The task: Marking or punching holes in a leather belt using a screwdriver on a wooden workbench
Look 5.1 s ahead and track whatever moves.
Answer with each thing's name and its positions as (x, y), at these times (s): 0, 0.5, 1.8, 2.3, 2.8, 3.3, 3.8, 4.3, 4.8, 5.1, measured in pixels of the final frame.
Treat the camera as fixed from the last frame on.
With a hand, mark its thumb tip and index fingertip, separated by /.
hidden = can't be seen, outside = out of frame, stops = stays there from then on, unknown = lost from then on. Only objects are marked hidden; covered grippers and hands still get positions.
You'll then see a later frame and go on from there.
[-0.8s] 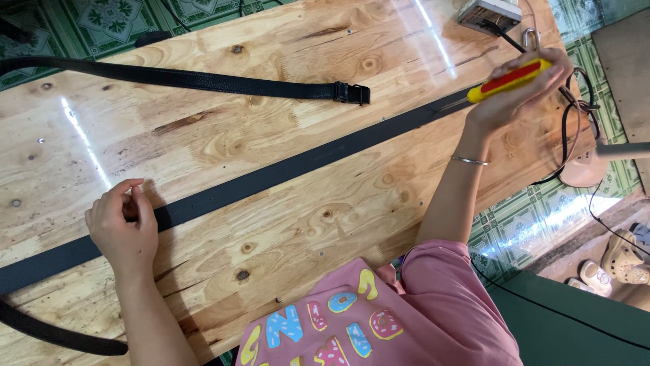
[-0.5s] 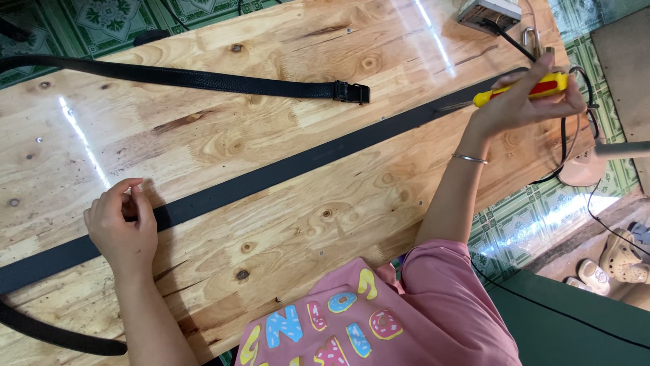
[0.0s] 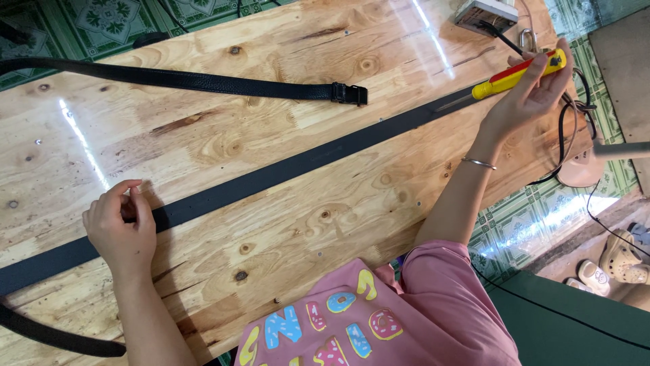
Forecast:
yellow and red screwdriver: (504, 81) (498, 107) (499, 109) (499, 107) (496, 104) (497, 95) (492, 77) (493, 75) (471, 70) (471, 86)
right hand: (545, 63)/(560, 46) (541, 94)/(542, 88) (548, 102)/(553, 93) (549, 99)/(549, 92) (542, 91)/(541, 83) (535, 72)/(545, 68) (510, 39)/(528, 33) (513, 49)/(532, 48) (484, 51)/(489, 42) (462, 90)/(473, 75)

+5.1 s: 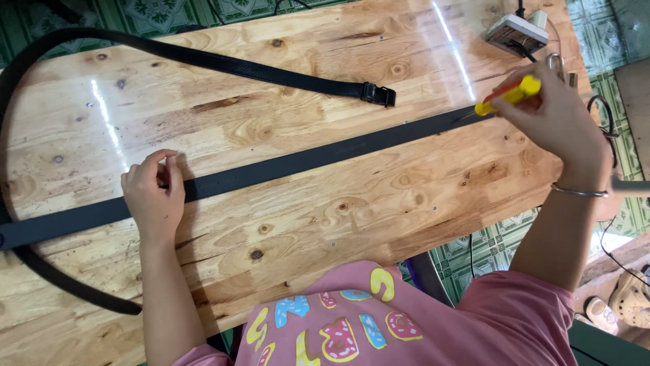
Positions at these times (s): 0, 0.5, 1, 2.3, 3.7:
yellow and red screwdriver: (501, 100) (419, 152) (246, 201) (202, 195) (194, 197)
left hand: (170, 163)/(177, 156) (166, 162)/(173, 156) (168, 164)/(171, 157) (168, 167)/(170, 159) (177, 164)/(174, 173)
right hand: (493, 103)/(504, 90) (422, 173)/(400, 147) (291, 207)/(237, 211) (220, 208)/(199, 172) (195, 211)/(168, 182)

